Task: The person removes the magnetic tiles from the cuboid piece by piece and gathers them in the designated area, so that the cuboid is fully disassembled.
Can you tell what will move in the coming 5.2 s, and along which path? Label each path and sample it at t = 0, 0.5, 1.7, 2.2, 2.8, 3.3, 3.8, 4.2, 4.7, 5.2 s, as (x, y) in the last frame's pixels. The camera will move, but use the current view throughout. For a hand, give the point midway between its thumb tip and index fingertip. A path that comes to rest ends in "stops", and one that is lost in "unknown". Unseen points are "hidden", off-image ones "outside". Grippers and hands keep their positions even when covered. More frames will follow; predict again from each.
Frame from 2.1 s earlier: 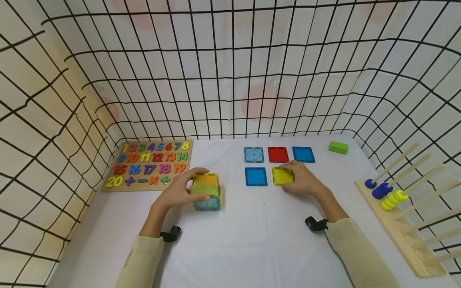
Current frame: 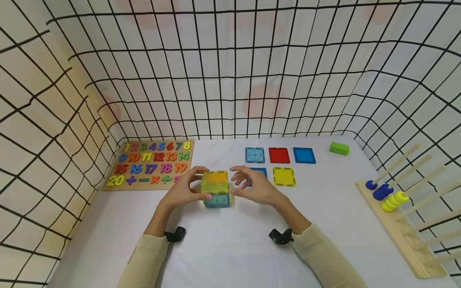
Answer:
yellow square magnetic tile: (215, 182) (215, 182) (220, 180) (239, 174) (274, 169) (300, 170) (311, 176) stops
right hand: (233, 180) (227, 181) (228, 181) (246, 175) (281, 172) (306, 172) (317, 176) (317, 178) (313, 171) (282, 171)

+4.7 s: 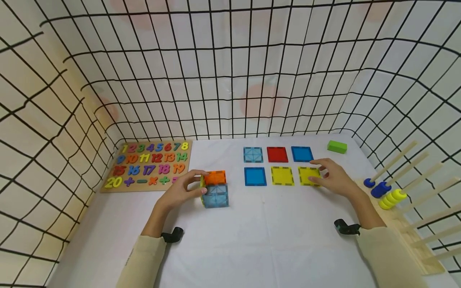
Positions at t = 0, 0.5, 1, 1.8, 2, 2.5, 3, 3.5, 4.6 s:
light blue patterned magnetic tile: (215, 200) (217, 195) (218, 194) (219, 194) (218, 194) (218, 194) (219, 194) (222, 190) (254, 189)
right hand: (311, 170) (281, 170) (252, 179) (233, 186) (230, 188) (226, 189) (225, 187) (231, 183) (263, 182)

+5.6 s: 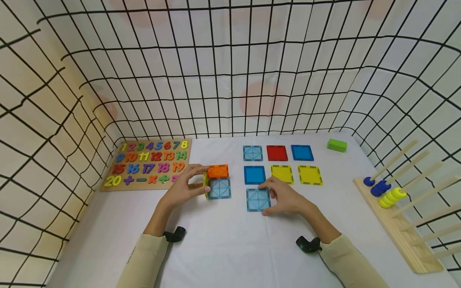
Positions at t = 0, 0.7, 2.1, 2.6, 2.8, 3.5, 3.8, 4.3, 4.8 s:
orange square magnetic tile: (218, 171) (218, 173) (219, 175) (218, 176) (219, 176) (220, 175) (221, 172) (232, 170) (250, 177)
right hand: (262, 200) (262, 179) (232, 172) (228, 172) (227, 171) (229, 168) (230, 166) (241, 164) (258, 169)

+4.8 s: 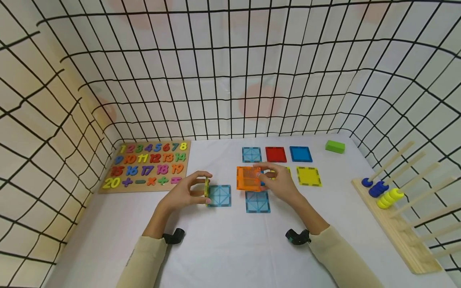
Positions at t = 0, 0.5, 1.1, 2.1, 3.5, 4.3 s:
orange square magnetic tile: (249, 178) (270, 184) (284, 193) (287, 200) stops
right hand: (258, 170) (279, 176) (293, 183) (292, 200) (241, 184) (225, 189)

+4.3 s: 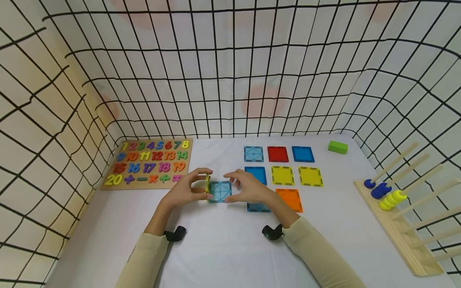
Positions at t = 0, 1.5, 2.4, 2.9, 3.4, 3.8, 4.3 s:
light blue patterned magnetic tile: (220, 192) (223, 189) (259, 185) (291, 184) (307, 190) (315, 197) (317, 199)
right hand: (227, 188) (225, 190) (261, 184) (293, 184) (309, 191) (317, 197) (319, 199)

